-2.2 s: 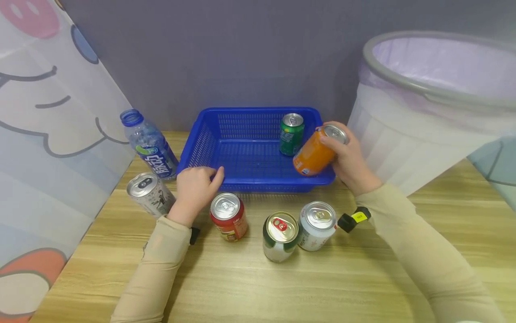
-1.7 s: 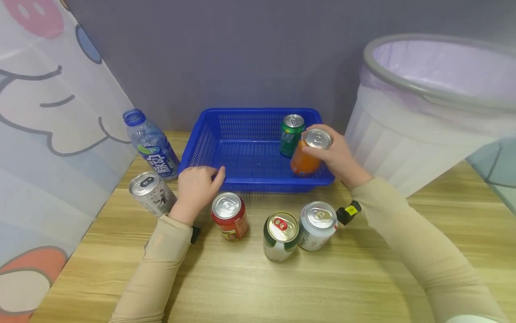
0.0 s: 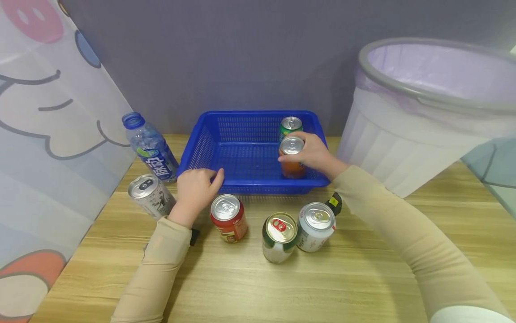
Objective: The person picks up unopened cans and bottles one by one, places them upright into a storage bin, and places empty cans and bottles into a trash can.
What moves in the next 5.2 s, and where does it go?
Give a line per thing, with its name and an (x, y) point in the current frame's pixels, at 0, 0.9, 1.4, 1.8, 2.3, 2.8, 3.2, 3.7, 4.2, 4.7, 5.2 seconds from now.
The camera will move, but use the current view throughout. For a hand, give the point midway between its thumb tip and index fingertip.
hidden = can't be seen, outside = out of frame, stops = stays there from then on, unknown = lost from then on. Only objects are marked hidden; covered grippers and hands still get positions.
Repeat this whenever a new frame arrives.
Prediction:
right hand: (282, 150) (285, 149) (285, 148) (284, 147) (284, 146) (286, 146) (289, 142) (297, 146) (304, 161) (320, 175) (332, 185)

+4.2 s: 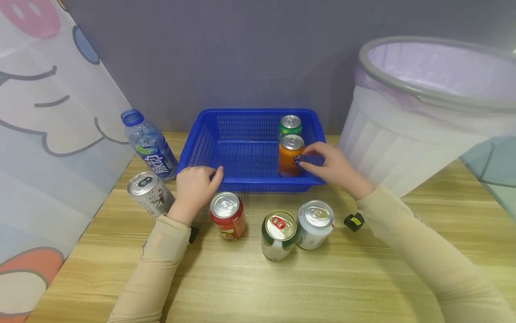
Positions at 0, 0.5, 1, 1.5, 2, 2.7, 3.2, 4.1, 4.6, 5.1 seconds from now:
right hand: (304, 160) (320, 174) (331, 183) (338, 192) (334, 200) (328, 218) (323, 226) (311, 225) (308, 226) (306, 225)

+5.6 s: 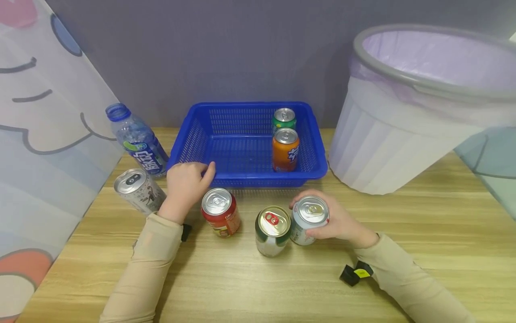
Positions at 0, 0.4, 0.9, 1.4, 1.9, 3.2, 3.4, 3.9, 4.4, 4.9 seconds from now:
white soda can with red lettering: (308, 221) (309, 221) (308, 220) (311, 219) (312, 217) (321, 208) (322, 207) (320, 200) (317, 193) (313, 178)
right hand: (301, 221) (301, 221) (301, 222) (304, 220) (306, 216) (317, 204) (316, 202) (315, 198) (312, 189) (308, 168)

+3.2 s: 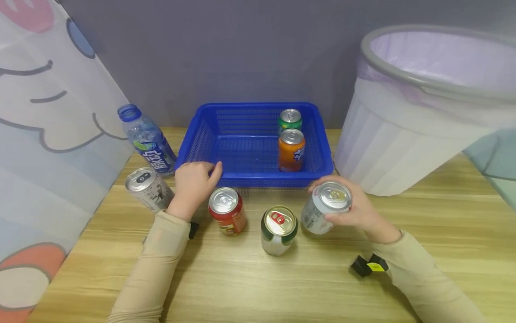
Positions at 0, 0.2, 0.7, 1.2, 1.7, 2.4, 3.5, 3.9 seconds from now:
white soda can with red lettering: (326, 208) (327, 207) (325, 201) (322, 193) (318, 178) (311, 166) (285, 144) (277, 134)
right hand: (322, 204) (322, 202) (320, 198) (317, 189) (313, 168) (309, 153) (282, 129) (269, 120)

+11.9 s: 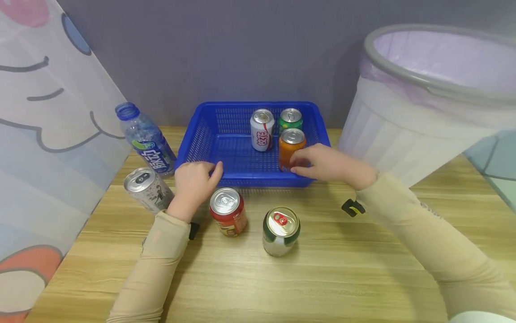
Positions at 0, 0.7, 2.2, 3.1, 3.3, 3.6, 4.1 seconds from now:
right hand: (293, 170) (298, 174) (295, 217) (277, 235) (275, 235) stops

